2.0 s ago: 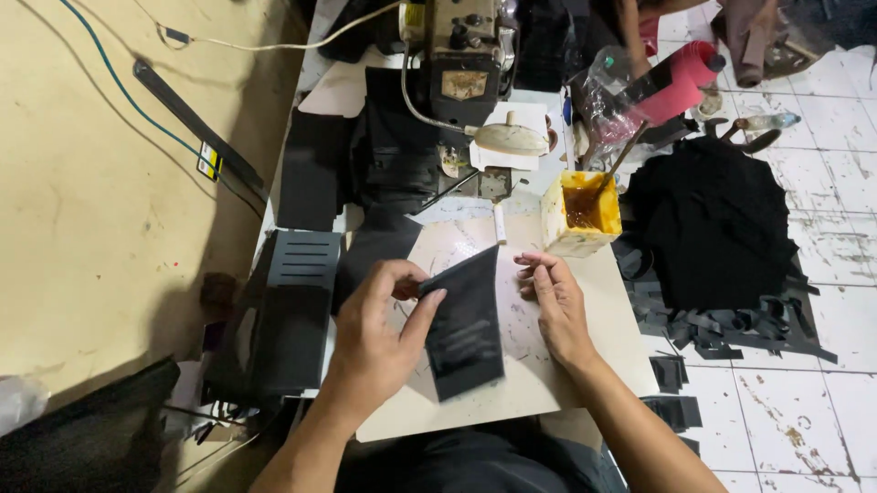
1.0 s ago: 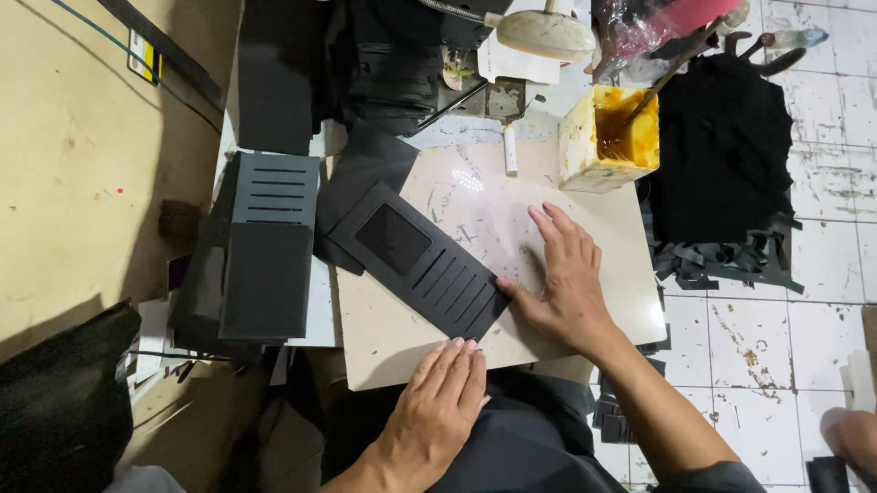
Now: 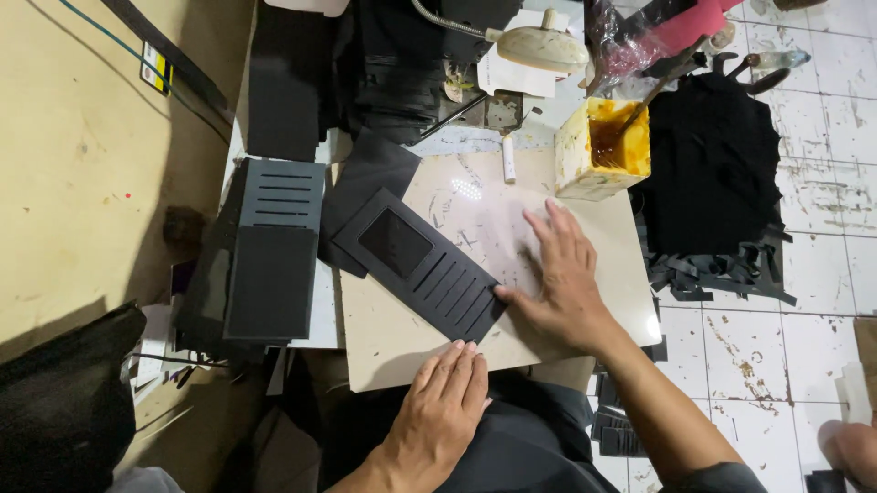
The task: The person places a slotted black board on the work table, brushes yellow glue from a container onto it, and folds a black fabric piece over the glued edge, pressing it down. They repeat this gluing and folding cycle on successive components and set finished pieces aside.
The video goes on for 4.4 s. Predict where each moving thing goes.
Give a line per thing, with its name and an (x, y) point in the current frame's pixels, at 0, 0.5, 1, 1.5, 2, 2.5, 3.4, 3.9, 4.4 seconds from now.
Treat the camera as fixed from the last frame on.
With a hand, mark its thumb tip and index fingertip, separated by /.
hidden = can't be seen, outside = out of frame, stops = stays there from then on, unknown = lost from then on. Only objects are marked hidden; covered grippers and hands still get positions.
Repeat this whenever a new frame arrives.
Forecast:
black slotted wallet panel with window: (421, 268) (423, 271) (409, 273) (416, 269) (410, 278) (422, 267) (542, 322) (747, 312) (781, 386)
left hand: (486, 401)/(483, 358) (485, 393)/(475, 348) (473, 388)/(466, 363) (458, 395)/(431, 419) (452, 386)/(436, 398) (472, 357)/(475, 344) (518, 324)/(542, 325) (516, 223)/(519, 196) (509, 221)/(514, 196)
right hand: (495, 291)/(524, 213) (489, 290)/(513, 221) (428, 281)/(429, 211) (358, 294)/(345, 226) (367, 283)/(358, 195) (526, 234)/(515, 199) (536, 334)/(539, 231) (765, 326)/(788, 291) (814, 400)/(833, 387)

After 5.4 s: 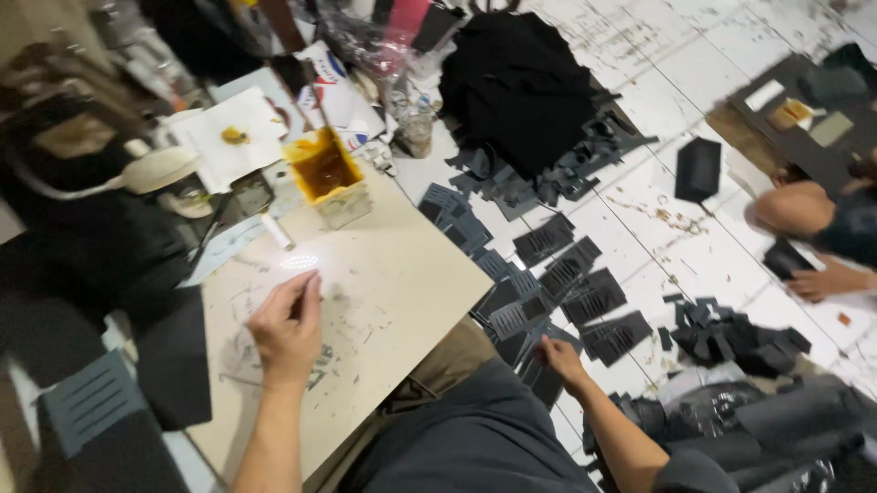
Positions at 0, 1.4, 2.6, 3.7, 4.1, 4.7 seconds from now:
blue-grey slotted panel with black patch: (116, 438) (130, 437) (299, 364) (286, 367) (280, 370) (275, 367)
white glue applicator stick: (277, 231) (263, 241) (345, 163) (258, 328) (259, 336) (281, 371)
left hand: (313, 278)/(317, 274) (158, 445)/(87, 469) (271, 364)/(256, 341) (272, 370)/(248, 349) (266, 371)/(235, 347) (266, 370)/(231, 346)
right hand: (535, 334)/(530, 350) (281, 252)/(268, 247) (354, 152)/(338, 141) (272, 315)/(251, 309) (270, 324)/(254, 321) (296, 358)/(277, 362)

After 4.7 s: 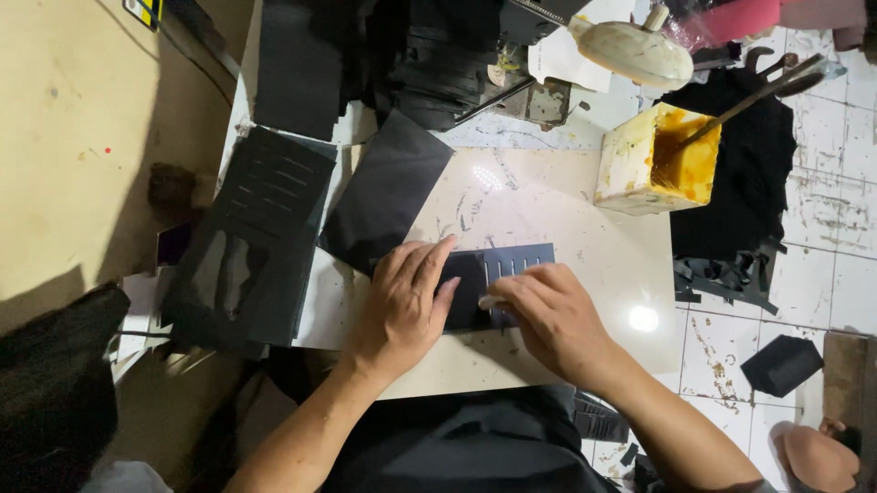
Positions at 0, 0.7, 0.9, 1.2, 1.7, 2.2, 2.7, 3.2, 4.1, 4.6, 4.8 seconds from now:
blue-grey slotted panel with black patch: (478, 288) (476, 290) (477, 288) (476, 289) (479, 294) (481, 294) (480, 290) (475, 283) (471, 285) (491, 278) (475, 270)
white glue applicator stick: (491, 300) (488, 325) (488, 279) (488, 308) (695, 148) (687, 147) (540, 263) (488, 288) (489, 325) (706, 155) (674, 139)
left hand: (460, 278)/(457, 236) (459, 277)/(456, 237) (460, 276)/(457, 236) (460, 276)/(458, 238) (452, 284)/(452, 240) (452, 282)/(452, 239) (459, 277)/(456, 238) (457, 272)/(456, 232) (448, 277)/(450, 231) (459, 279)/(461, 257) (454, 274)/(444, 227)
right hand: (501, 296)/(485, 285) (495, 323)/(483, 316) (501, 278)/(487, 268) (493, 304)/(479, 296) (718, 156)/(716, 128) (707, 139)/(701, 121) (549, 266)/(542, 250) (490, 287)/(481, 278) (509, 334)/(489, 310) (729, 161)/(725, 135) (688, 141)/(688, 122)

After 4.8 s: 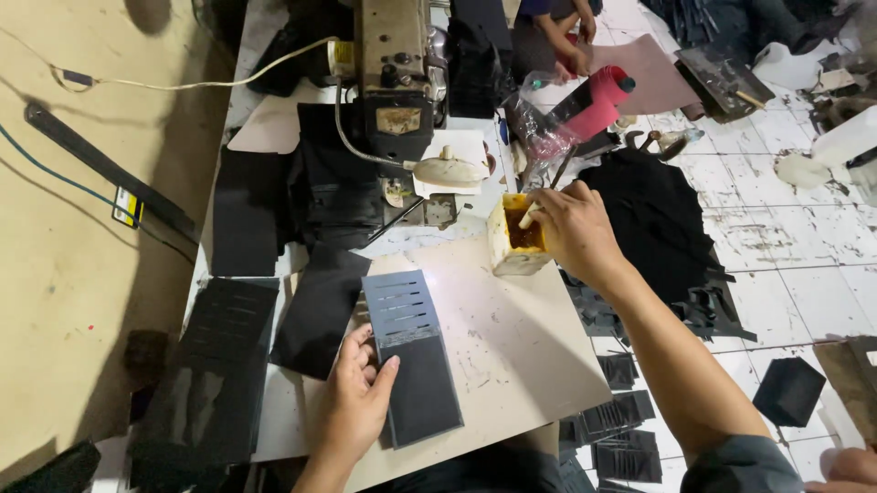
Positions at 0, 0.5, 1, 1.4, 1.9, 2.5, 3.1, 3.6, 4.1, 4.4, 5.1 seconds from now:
blue-grey slotted panel with black patch: (412, 356) (424, 366) (425, 363) (423, 359) (420, 356) (424, 355) (425, 354) (423, 356) (418, 359) (419, 361) (428, 368)
white glue applicator stick: (529, 216) (555, 228) (454, 339) (447, 338) (458, 388) (404, 358) (383, 386) (403, 425) (447, 254) (448, 246) (456, 264)
left hand: (394, 364)/(379, 327) (365, 329)/(350, 293) (375, 323)/(367, 284) (373, 321)/(362, 280) (373, 319)/(361, 280) (376, 319)/(361, 276) (377, 320)/(365, 278) (370, 320)/(356, 281) (370, 318)/(358, 277) (372, 320)/(361, 279) (335, 339)/(326, 331)
right hand: (538, 215)/(533, 203) (568, 224)/(559, 210) (461, 335)/(450, 324) (453, 332)/(443, 320) (458, 386)/(448, 380) (413, 353)/(402, 348) (388, 385)/(383, 382) (425, 434)/(400, 419) (453, 290)/(440, 270) (441, 284)/(435, 261) (448, 312)/(438, 291)

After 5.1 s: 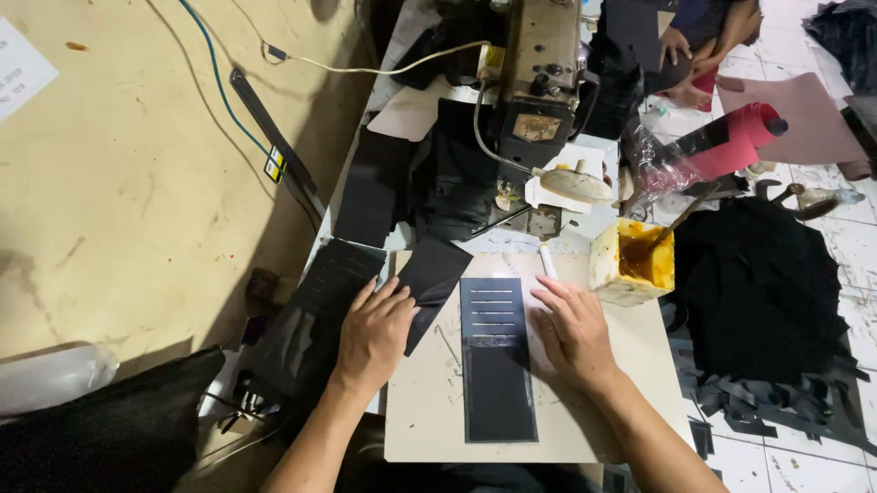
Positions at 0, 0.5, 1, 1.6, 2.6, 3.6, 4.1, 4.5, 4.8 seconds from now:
black rectangular fabric piece: (428, 283) (413, 287) (530, 264) (508, 442) (506, 407) (506, 400) (505, 398) (505, 404) (507, 416)
left hand: (421, 307)/(413, 298) (420, 298)/(388, 260) (436, 316)/(423, 287) (494, 416)/(502, 412) (482, 369)/(463, 384) (479, 370)/(464, 383) (497, 403)/(488, 361) (500, 408)/(484, 364) (492, 406)/(480, 370)
right hand: (533, 311)/(529, 289) (434, 268)/(431, 263) (539, 266)/(531, 247) (534, 401)/(566, 333) (527, 363)/(549, 316) (523, 353)/(562, 305) (526, 353)/(560, 302) (512, 348)/(552, 293) (510, 345)/(544, 289)

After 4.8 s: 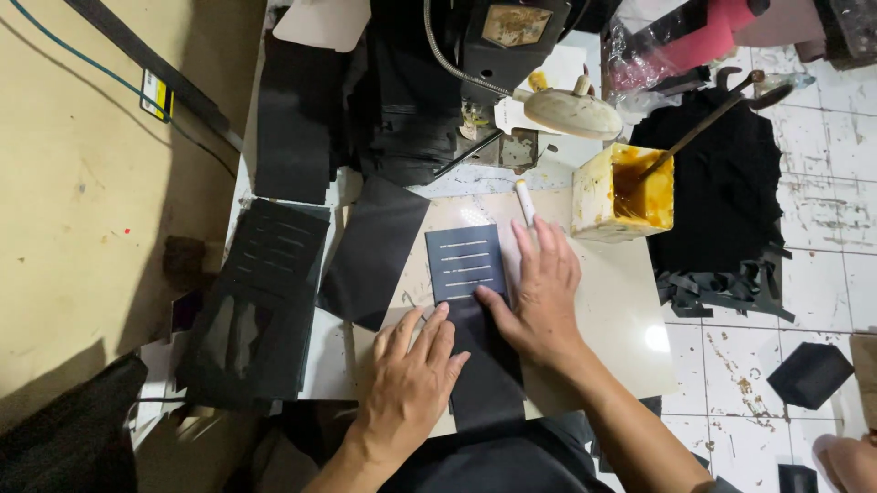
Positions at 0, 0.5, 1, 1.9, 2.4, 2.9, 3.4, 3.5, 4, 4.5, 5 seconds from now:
blue-grey slotted panel with black patch: (471, 304) (471, 306) (463, 301) (467, 322) (467, 322) (480, 321) (476, 346) (479, 338) (481, 321) (480, 320) (486, 325)
white glue applicator stick: (526, 203) (526, 203) (526, 203) (526, 203) (526, 203) (526, 203) (551, 181) (596, 185) (644, 179) (614, 178) (638, 214)
black rectangular fabric piece: (484, 370) (480, 378) (484, 376) (486, 404) (486, 404) (480, 408) (423, 402) (428, 383) (439, 341) (435, 338) (440, 350)
left hand: (466, 358)/(451, 322) (422, 315)/(436, 290) (489, 350)/(474, 295) (405, 423)/(413, 419) (406, 334)/(397, 289) (459, 330)/(451, 289) (452, 317)/(468, 293) (465, 314)/(475, 292) (474, 354)/(462, 274) (466, 360)/(459, 280) (463, 321)/(454, 278)
right hand: (481, 288)/(516, 223) (439, 299)/(459, 241) (486, 282)/(497, 212) (429, 304)/(435, 206) (568, 329)/(525, 257) (521, 274)/(526, 232) (554, 198)/(541, 188) (590, 209)/(588, 181) (658, 176)/(660, 157) (624, 170)/(622, 156) (654, 199)/(639, 188)

